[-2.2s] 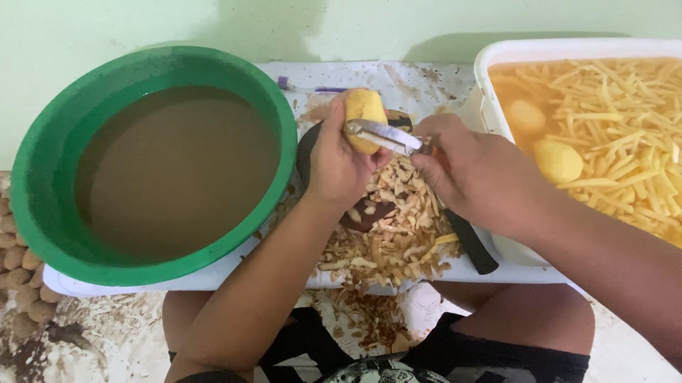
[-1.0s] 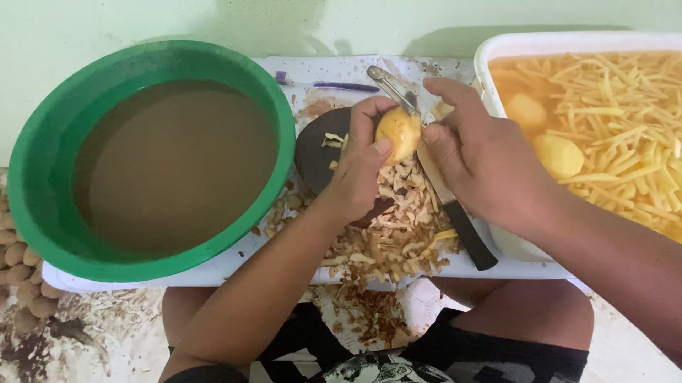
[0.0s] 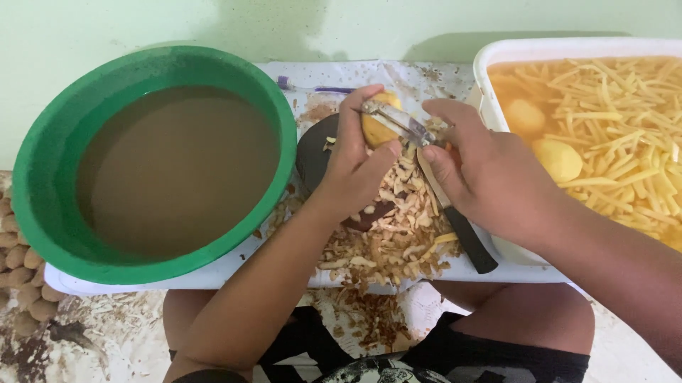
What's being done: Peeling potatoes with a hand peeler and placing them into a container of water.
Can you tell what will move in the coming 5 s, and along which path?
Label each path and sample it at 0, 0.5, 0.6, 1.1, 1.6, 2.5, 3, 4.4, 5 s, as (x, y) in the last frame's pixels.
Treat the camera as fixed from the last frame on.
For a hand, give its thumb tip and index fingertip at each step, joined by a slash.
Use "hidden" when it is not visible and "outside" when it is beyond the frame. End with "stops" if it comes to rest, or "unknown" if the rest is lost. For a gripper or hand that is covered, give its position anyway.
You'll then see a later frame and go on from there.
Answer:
yellow potato: (382, 120) (399, 130) (390, 123) (376, 111) (399, 130) (369, 121) (385, 120) (381, 108) (360, 110)
metal peeler with orange handle: (413, 130) (428, 96) (426, 98) (415, 126) (432, 90) (420, 112) (432, 92) (428, 96) (408, 128)
left hand: (392, 142)/(381, 93) (407, 158)/(401, 106) (401, 144)/(386, 97) (395, 134)/(374, 89) (410, 158)/(398, 103) (357, 111)/(366, 95) (398, 137)/(387, 95) (393, 125)/(371, 78) (342, 102)/(354, 97)
right hand: (429, 156)/(433, 109) (450, 121)/(455, 76) (447, 125)/(455, 78) (433, 149)/(433, 104) (451, 121)/(446, 74) (441, 137)/(449, 104) (457, 121)/(463, 62) (447, 123)/(465, 53) (419, 149)/(425, 104)

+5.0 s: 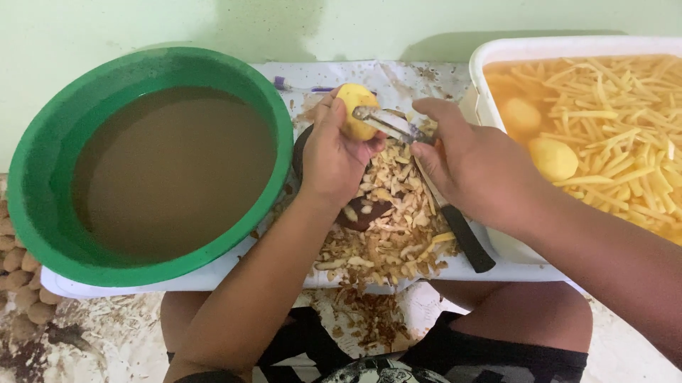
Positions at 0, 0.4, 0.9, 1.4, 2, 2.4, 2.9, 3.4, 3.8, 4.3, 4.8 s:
yellow potato: (357, 112) (392, 133) (357, 110) (387, 134) (359, 117) (366, 120) (369, 121) (382, 137) (386, 149) (383, 155) (365, 114)
metal peeler with orange handle: (405, 130) (415, 104) (411, 115) (413, 100) (396, 138) (396, 134) (400, 131) (400, 129) (395, 131) (399, 122) (423, 104)
left hand: (339, 103)/(351, 98) (378, 127)/(383, 104) (344, 101)/(345, 87) (372, 128)/(382, 103) (329, 99)/(377, 109) (335, 104)/(378, 115) (344, 105)/(362, 102) (361, 121)/(375, 102) (370, 135)/(377, 112) (384, 161)/(386, 122) (382, 136)/(364, 85)
right hand: (416, 150)/(423, 105) (426, 126)/(437, 90) (428, 141)/(431, 109) (431, 130)/(430, 86) (413, 162)/(416, 140) (412, 161)/(420, 139) (415, 157)/(422, 129) (417, 156)/(424, 129) (414, 159)/(418, 128) (417, 152)/(423, 122) (434, 138)/(450, 107)

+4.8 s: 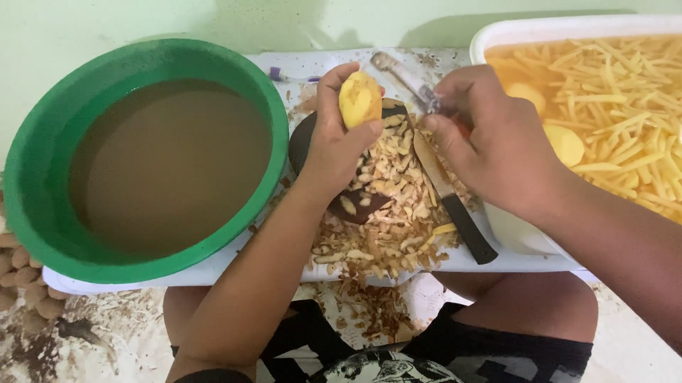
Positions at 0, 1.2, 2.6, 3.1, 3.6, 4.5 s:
yellow potato: (360, 102) (384, 113) (369, 103) (382, 108) (367, 92) (388, 128)
metal peeler with orange handle: (420, 90) (404, 109) (408, 114) (409, 104) (433, 72) (405, 101)
left hand: (378, 125)/(358, 72) (411, 142)/(380, 84) (392, 122)/(361, 74) (400, 125)/(370, 81) (388, 118)/(353, 56) (383, 127)/(387, 98)
right hand: (432, 125)/(448, 92) (420, 141)/(431, 107) (426, 140)/(428, 102) (426, 127)/(427, 83) (449, 98)/(437, 86) (422, 126)/(431, 99)

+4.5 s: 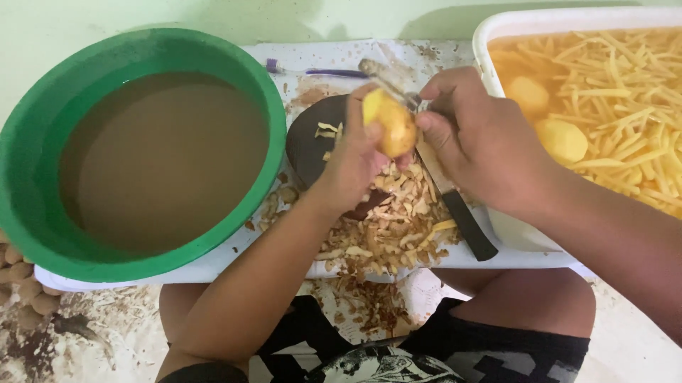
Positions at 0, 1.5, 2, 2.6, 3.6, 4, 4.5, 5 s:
yellow potato: (389, 123) (372, 104) (365, 104) (374, 109) (347, 96) (378, 120) (374, 112) (377, 96)
metal peeler with orange handle: (406, 96) (428, 70) (421, 77) (397, 113) (395, 119) (393, 111) (398, 104) (407, 104)
left hand: (384, 123)/(388, 92) (367, 122)/(378, 69) (360, 107)/(372, 75) (351, 106)/(376, 81) (313, 80)/(369, 91) (346, 93)/(391, 115) (385, 117)/(376, 88) (375, 115)/(375, 68)
right hand: (424, 122)/(433, 95) (455, 111)/(415, 94) (445, 114)/(421, 68) (415, 141)/(427, 115) (415, 144)/(423, 115) (409, 137)/(422, 111) (416, 127)/(433, 129) (423, 135)/(441, 135)

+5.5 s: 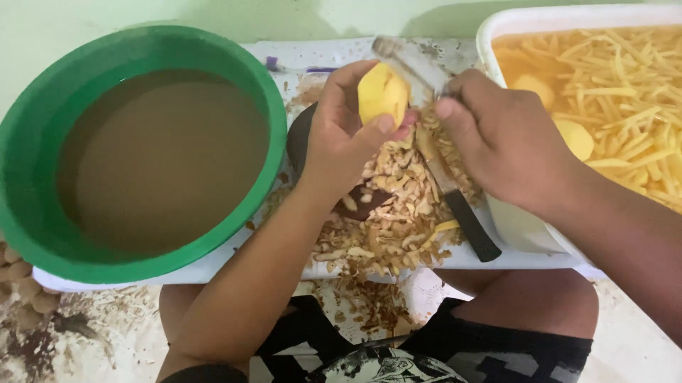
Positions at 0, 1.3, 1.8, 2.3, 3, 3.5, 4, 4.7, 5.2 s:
yellow potato: (384, 97) (383, 97) (376, 95) (359, 103) (351, 94) (351, 91) (355, 91) (384, 122) (382, 124)
metal peeler with orange handle: (429, 77) (412, 102) (442, 58) (415, 97) (424, 88) (430, 85) (416, 99) (419, 67) (432, 76)
left hand: (393, 118)/(381, 72) (395, 127)/(371, 76) (389, 117)/(368, 74) (401, 114)/(365, 83) (375, 115)/(350, 67) (390, 109)/(346, 53) (336, 75)/(353, 76) (353, 99)/(393, 93) (394, 133)/(399, 71)
right hand: (440, 107)/(450, 117) (427, 130)/(447, 139) (448, 90)/(450, 64) (423, 130)/(430, 90) (432, 117)/(438, 78) (435, 113)/(442, 73) (424, 127)/(444, 108) (432, 93)/(442, 97) (435, 107)/(450, 66)

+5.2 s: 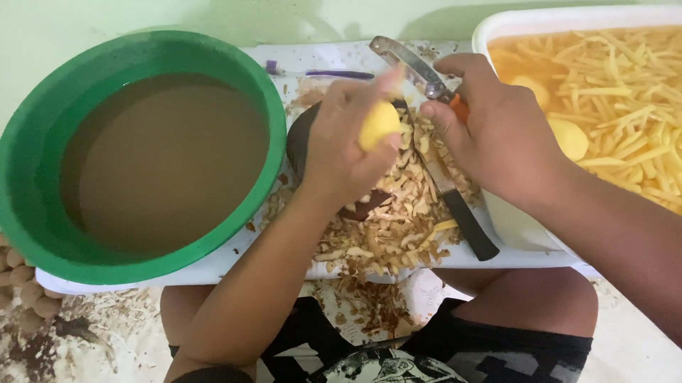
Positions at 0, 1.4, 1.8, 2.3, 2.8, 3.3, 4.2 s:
yellow potato: (378, 126) (354, 114) (355, 116) (357, 115) (358, 109) (352, 109) (368, 96)
metal peeler with orange handle: (426, 78) (418, 69) (394, 132) (427, 64) (397, 128) (394, 121) (416, 81)
left hand: (390, 134)/(394, 74) (328, 84)/(362, 84) (325, 85)/(359, 87) (335, 92)/(355, 84) (326, 88)/(350, 81) (320, 85)/(347, 82) (381, 122)/(353, 70)
right hand: (430, 109)/(444, 68) (429, 94)/(439, 78) (403, 150)/(404, 119) (431, 92)/(443, 46) (407, 145)/(408, 110) (405, 140)/(401, 106) (422, 110)/(432, 80)

